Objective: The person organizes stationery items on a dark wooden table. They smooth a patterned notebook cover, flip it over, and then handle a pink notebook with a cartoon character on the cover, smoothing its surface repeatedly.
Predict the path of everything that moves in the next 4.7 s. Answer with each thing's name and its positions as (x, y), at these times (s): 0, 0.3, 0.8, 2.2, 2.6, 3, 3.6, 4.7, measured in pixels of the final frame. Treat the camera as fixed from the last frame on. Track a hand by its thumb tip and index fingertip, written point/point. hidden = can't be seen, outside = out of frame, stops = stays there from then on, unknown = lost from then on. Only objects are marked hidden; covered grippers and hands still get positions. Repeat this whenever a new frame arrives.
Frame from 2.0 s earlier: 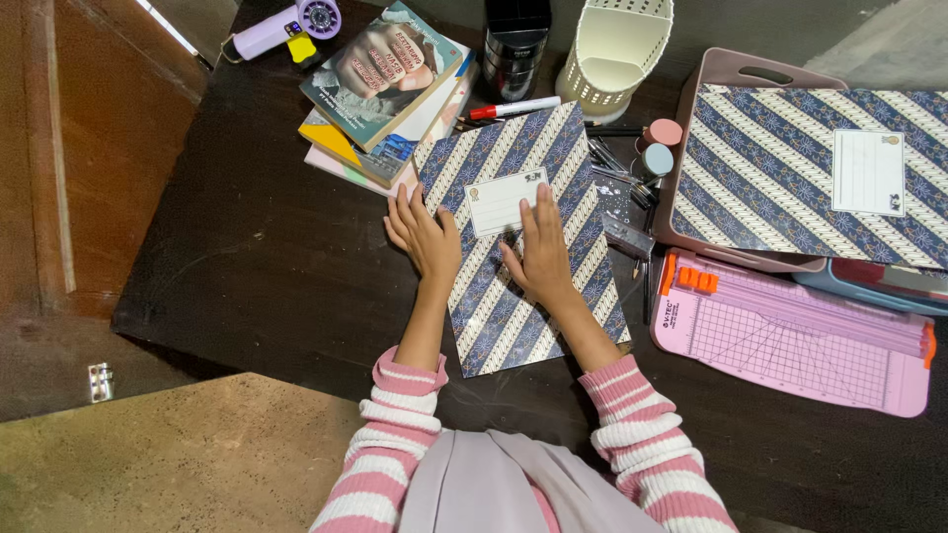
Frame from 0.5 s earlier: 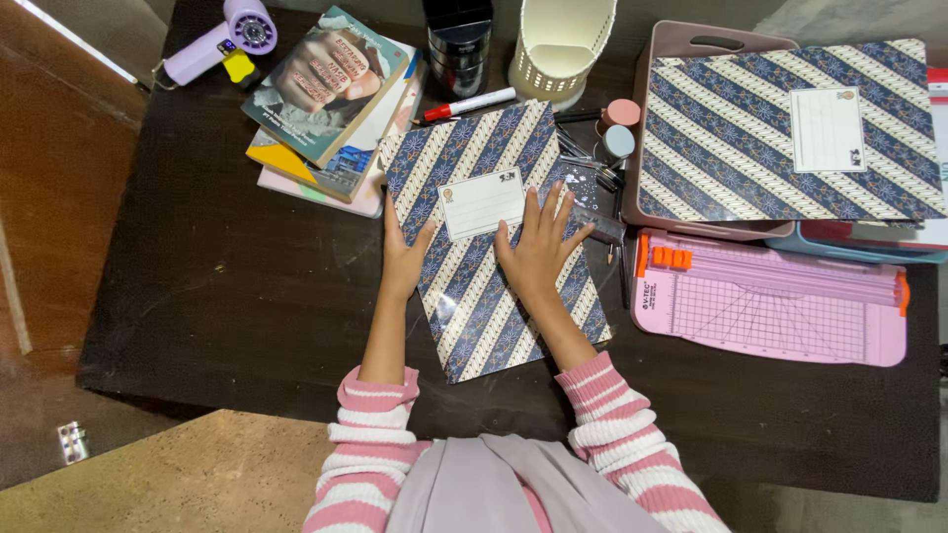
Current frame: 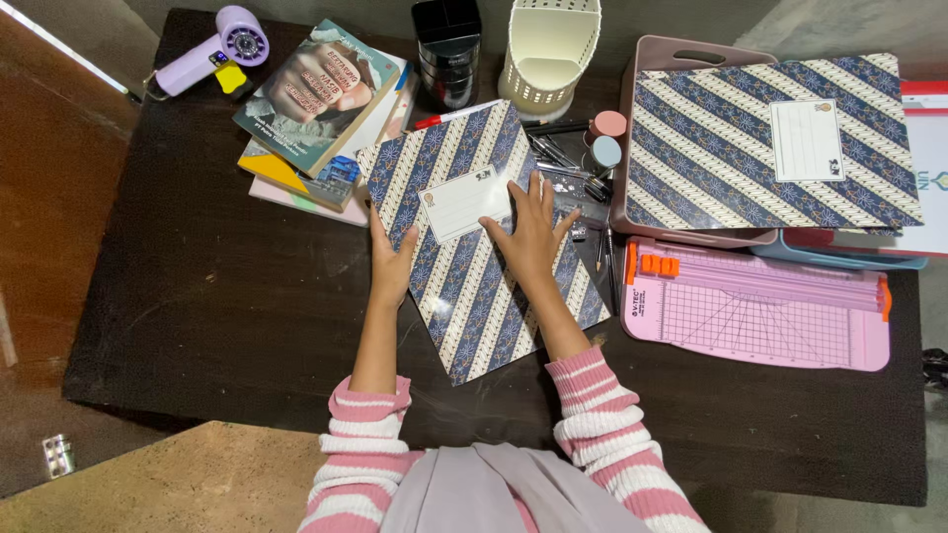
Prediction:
right hand: (479, 221)/(512, 187) (479, 221)/(508, 187) (486, 243)/(537, 204) (427, 284)/(439, 232) (459, 253)/(485, 215) (421, 302)/(426, 247) (430, 290)/(439, 240) (461, 281)/(483, 234)

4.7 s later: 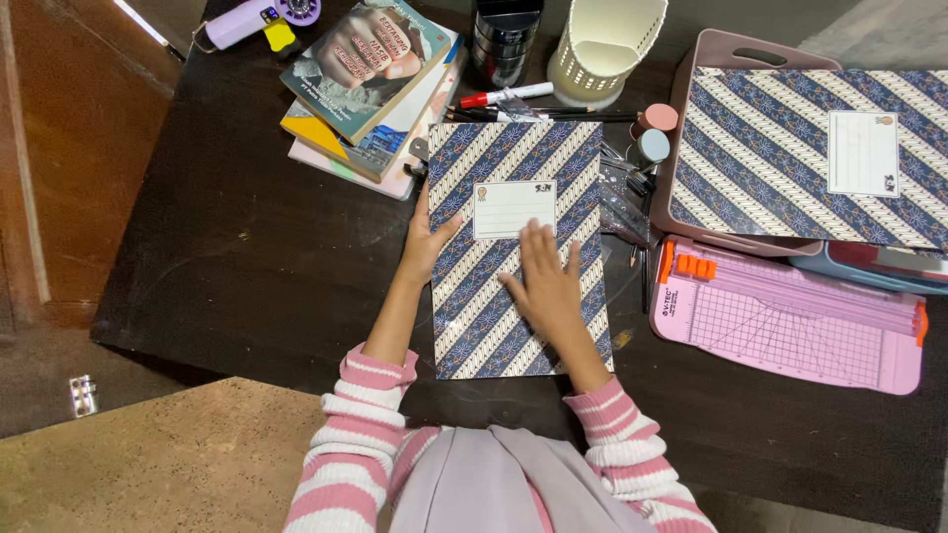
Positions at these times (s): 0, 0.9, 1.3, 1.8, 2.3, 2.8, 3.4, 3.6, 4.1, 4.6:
blue and cream striped folder with white label: (518, 246) (511, 234) (512, 224) stops
left hand: (460, 217)/(442, 174) (453, 209)/(428, 170) (448, 207)/(420, 169) stops
right hand: (500, 272)/(527, 226) (532, 258)/(564, 215) (456, 311)/(473, 256) (534, 262)/(567, 219) (458, 306)/(473, 251) (483, 282)/(519, 233) (528, 257)/(555, 214) (490, 266)/(529, 220) (509, 261)/(535, 215) (437, 308)/(459, 249)

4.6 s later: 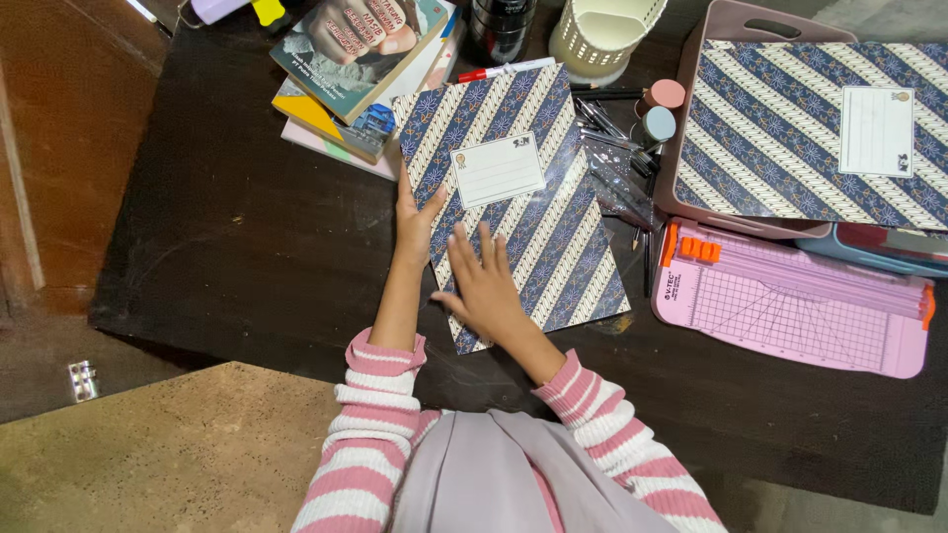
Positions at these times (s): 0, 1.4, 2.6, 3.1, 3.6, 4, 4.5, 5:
right hand: (434, 295)/(457, 235) (521, 233)/(562, 191) (459, 281)/(472, 230) (493, 254)/(533, 206) (517, 249)/(545, 205) (456, 286)/(488, 234) (533, 251)/(570, 208) (435, 327)/(448, 266)

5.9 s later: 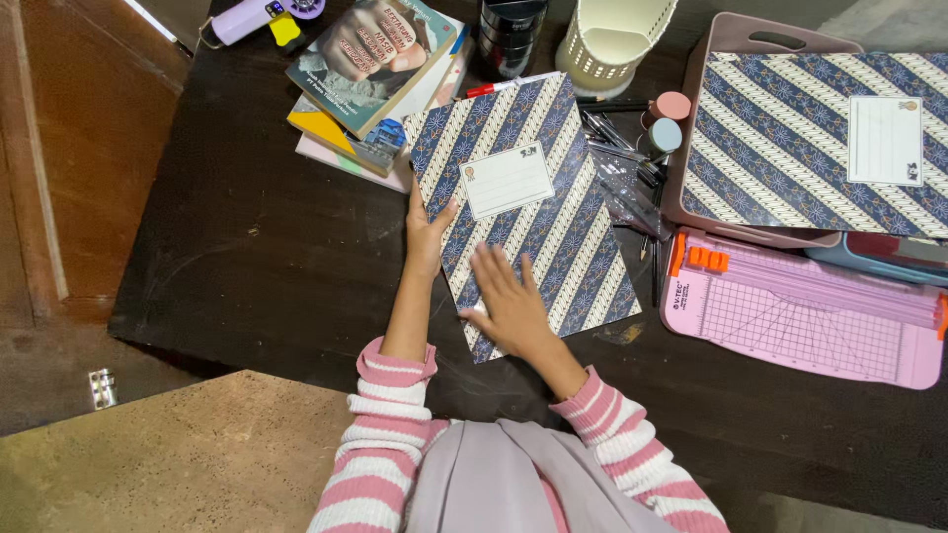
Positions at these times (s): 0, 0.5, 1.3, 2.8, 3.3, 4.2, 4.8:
blue and cream striped folder with white label: (520, 215) (517, 215) (527, 223) (530, 230) (530, 230) (535, 227) (532, 238)
left hand: (456, 203)/(426, 165) (450, 198)/(424, 164) (433, 193)/(424, 167) (434, 199)/(442, 173) (433, 201)/(435, 171) (434, 198)/(443, 175) (432, 201)/(442, 178)
right hand: (459, 312)/(476, 254) (507, 272)/(546, 221) (544, 251)/(584, 210) (503, 209)/(532, 157) (425, 223)/(423, 163) (468, 201)/(476, 153) (461, 249)/(482, 203)

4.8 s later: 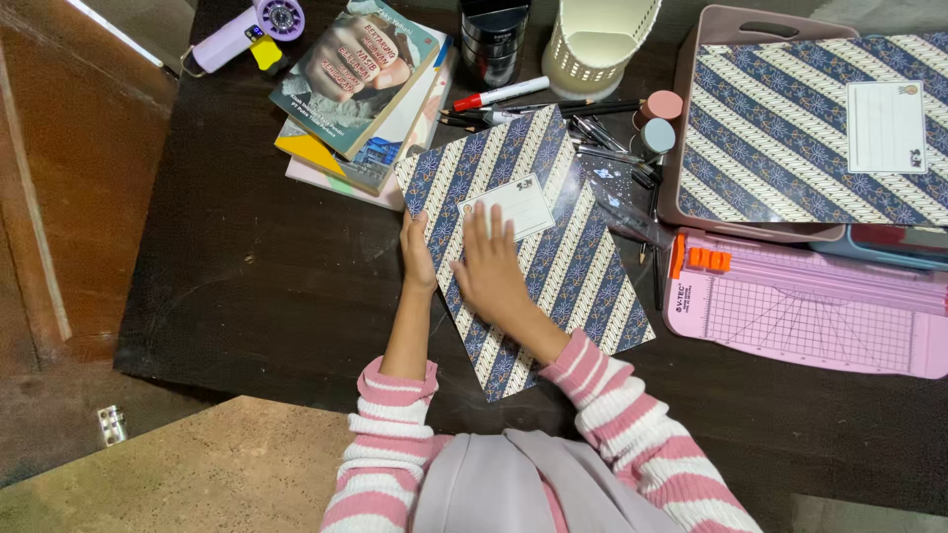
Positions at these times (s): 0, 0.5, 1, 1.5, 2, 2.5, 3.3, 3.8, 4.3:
blue and cream striped folder with white label: (523, 246) (525, 250) (523, 250) (522, 253) (522, 250) (516, 240) (508, 220) (512, 223) (509, 215)
left hand: (422, 214)/(431, 190) (423, 214)/(431, 191) (418, 213)/(426, 191) (421, 214)/(427, 190) (419, 214)/(423, 189) (408, 211)/(411, 184) (398, 208)/(391, 186) stops
right hand: (453, 261)/(471, 214) (536, 234)/(560, 192) (460, 294)/(468, 246) (509, 261)/(541, 214) (519, 264)/(550, 216) (452, 348)/(460, 287) (453, 362)/(457, 300) (555, 268)/(595, 223) (497, 319)/(512, 263)

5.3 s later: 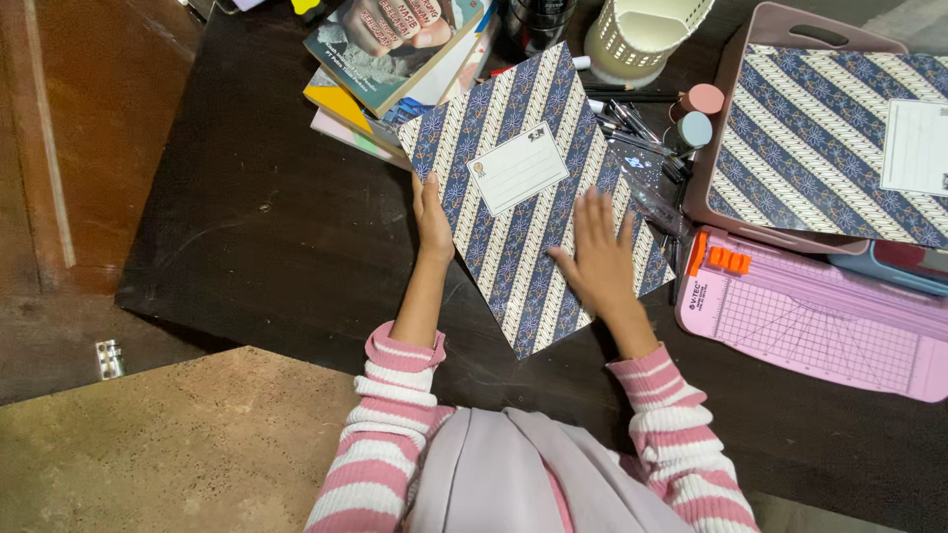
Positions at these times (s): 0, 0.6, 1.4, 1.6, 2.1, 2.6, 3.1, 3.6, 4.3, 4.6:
right hand: (549, 246)/(582, 195) (472, 321)/(489, 259) (461, 310)/(490, 248) (482, 296)/(499, 241) (558, 256)/(605, 210) (572, 271)/(602, 225) (471, 319)/(491, 254) (558, 222)/(598, 173) (475, 254)/(479, 198) (462, 250)/(473, 182)

